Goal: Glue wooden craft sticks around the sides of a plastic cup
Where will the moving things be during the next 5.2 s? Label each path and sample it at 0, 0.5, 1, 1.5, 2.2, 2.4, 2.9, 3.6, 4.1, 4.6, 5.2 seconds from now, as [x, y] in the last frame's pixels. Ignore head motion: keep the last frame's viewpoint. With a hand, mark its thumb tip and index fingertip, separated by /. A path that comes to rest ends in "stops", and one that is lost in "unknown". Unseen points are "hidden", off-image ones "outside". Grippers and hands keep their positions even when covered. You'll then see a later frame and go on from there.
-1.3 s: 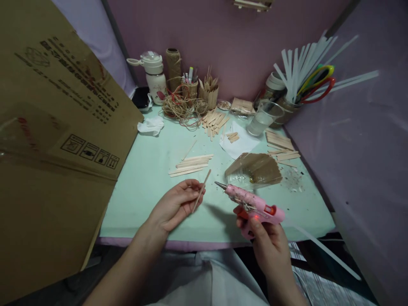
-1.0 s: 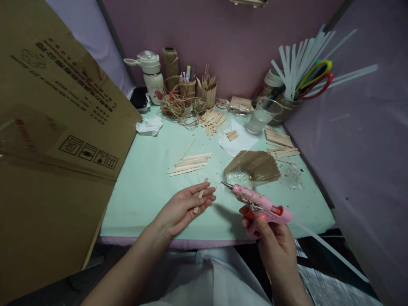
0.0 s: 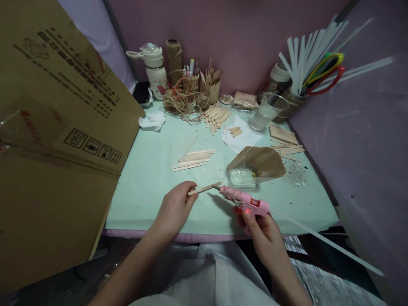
pink hot glue gun: [244, 201] [228, 201] [226, 200] [236, 197] [240, 195] [240, 195] [255, 199] [298, 192] [313, 196] stops
wooden craft stick: [205, 189] [205, 187] [206, 187] [205, 187] [205, 187] [204, 188] [204, 186] [211, 178] [217, 176] [222, 196] [222, 194]
left hand: [195, 193]/[197, 189] [197, 193]/[197, 192] [198, 194]/[198, 192] [198, 193]/[198, 192] [197, 192]/[196, 191] [198, 192]/[196, 191] [194, 191]/[194, 190] [204, 179]/[204, 183] [210, 176]/[207, 182] [209, 192]/[207, 194] [214, 191]/[210, 186]
right hand: [244, 211]/[238, 212] [230, 210]/[227, 210] [229, 209]/[225, 206] [235, 207]/[232, 207] [241, 204]/[238, 200] [241, 204]/[239, 201] [251, 209]/[246, 203] [301, 194]/[304, 194] [272, 199]/[275, 192] [233, 202]/[235, 194] [236, 202]/[237, 202]

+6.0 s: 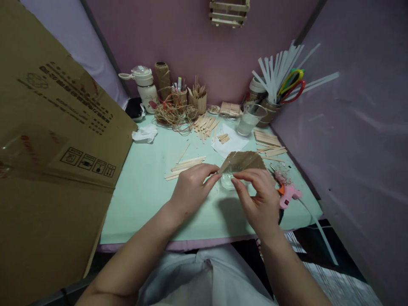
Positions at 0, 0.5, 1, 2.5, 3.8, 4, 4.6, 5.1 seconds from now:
wooden craft stick: [222, 174] [223, 179] [236, 188] [236, 184] stops
clear plastic cup partly covered with craft sticks: [240, 167] [240, 167] [241, 171] [248, 174] stops
left hand: [221, 174]/[220, 173] [221, 176]/[225, 169] [229, 161]/[231, 167] [238, 175]/[237, 180] [231, 181]/[251, 160] [229, 185]/[242, 152] [229, 191]/[239, 157] [229, 194]/[240, 160]
right hand: [235, 178]/[234, 178] [228, 176]/[230, 182] [247, 186]/[250, 190] [246, 179]/[249, 184] [246, 178]/[250, 183] [245, 178]/[248, 182] [243, 179]/[242, 170] [244, 177]/[244, 179]

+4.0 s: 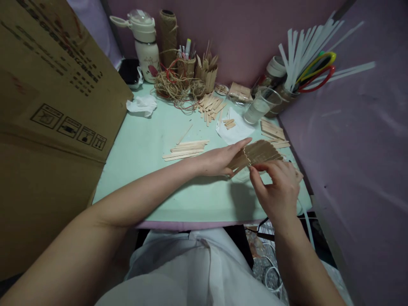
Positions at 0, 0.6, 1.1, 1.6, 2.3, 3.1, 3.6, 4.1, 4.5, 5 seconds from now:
left hand: [232, 172]/[252, 139] [230, 178]/[246, 144] [230, 181]/[246, 148] [229, 176]/[246, 150] [232, 175]/[246, 154] [232, 173]/[248, 154] [232, 174]/[250, 154] [232, 173]/[246, 153] stops
right hand: [252, 167]/[254, 171] [251, 167]/[250, 158] [252, 166]/[252, 168] [251, 164]/[250, 166] [250, 164]/[248, 166] [265, 173]/[287, 160] [239, 179]/[265, 156] [237, 178]/[267, 157] stops

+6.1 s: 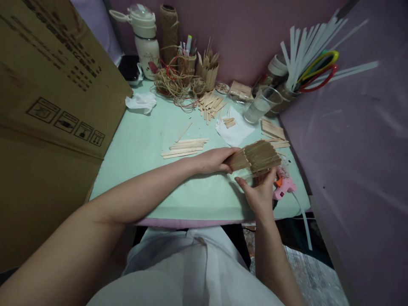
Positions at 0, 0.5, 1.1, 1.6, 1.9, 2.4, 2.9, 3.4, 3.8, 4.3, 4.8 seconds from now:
wooden craft stick: [240, 169] [240, 169] [240, 169] [239, 168] [239, 169] [236, 167] [226, 157] [228, 154] stops
clear plastic cup partly covered with craft sticks: [253, 161] [253, 161] [253, 160] [252, 161] [252, 160] [251, 163] [245, 161] stops
left hand: [231, 172]/[244, 153] [232, 172]/[245, 153] [231, 172]/[243, 155] [232, 173]/[242, 156] [232, 172]/[242, 155] [229, 169]/[240, 153] [219, 161]/[226, 145] [220, 171]/[223, 139] [225, 176]/[224, 145] [227, 177]/[226, 146] [230, 180]/[225, 147]
right hand: [236, 176]/[267, 156] [235, 176]/[266, 156] [235, 177]/[268, 157] [234, 177]/[265, 157] [234, 177]/[267, 156] [238, 178]/[270, 157] [241, 177]/[265, 161] [266, 184]/[281, 173] [270, 164]/[262, 149] [242, 160]/[247, 156] [240, 159]/[242, 156]

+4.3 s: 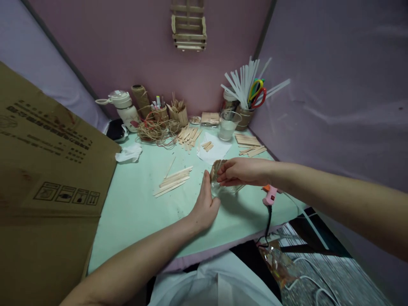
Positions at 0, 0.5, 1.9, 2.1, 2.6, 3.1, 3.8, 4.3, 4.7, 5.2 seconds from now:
left hand: [217, 198]/[208, 170] [221, 201]/[208, 171] [221, 207]/[210, 177] [222, 207]/[211, 177] [220, 208]/[207, 180] [219, 208]/[207, 179] [222, 211]/[212, 180] [221, 210]/[212, 179] [210, 190]/[208, 172] [213, 175]/[210, 172]
right hand: [217, 181]/[220, 177] [215, 182]/[217, 178] [214, 182]/[213, 180] [214, 181]/[215, 180] [222, 179]/[216, 181] [215, 184]/[222, 190] [217, 184]/[221, 193] [219, 181]/[226, 182] [252, 175]/[257, 164] [235, 190]/[249, 172]

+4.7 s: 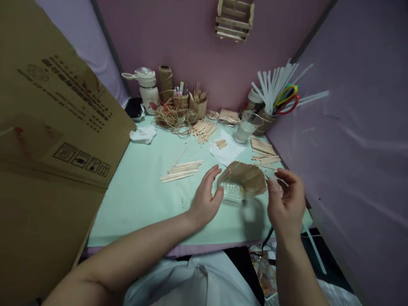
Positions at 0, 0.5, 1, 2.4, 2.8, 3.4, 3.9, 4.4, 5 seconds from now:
clear plastic cup partly covered with craft sticks: [240, 182] [245, 181] [247, 179] [242, 173] [242, 175] stops
left hand: [220, 187]/[222, 169] [227, 172]/[223, 169] [232, 168]/[220, 183] [229, 193]/[226, 163] [224, 191]/[226, 165] [224, 190]/[228, 168] stops
right hand: [271, 181]/[277, 171] [245, 193]/[262, 178] [239, 193]/[260, 175] [241, 188]/[256, 172] [246, 191]/[260, 180] [238, 178]/[239, 177] [236, 177]/[237, 181] [236, 177]/[237, 181] [230, 182]/[238, 169]

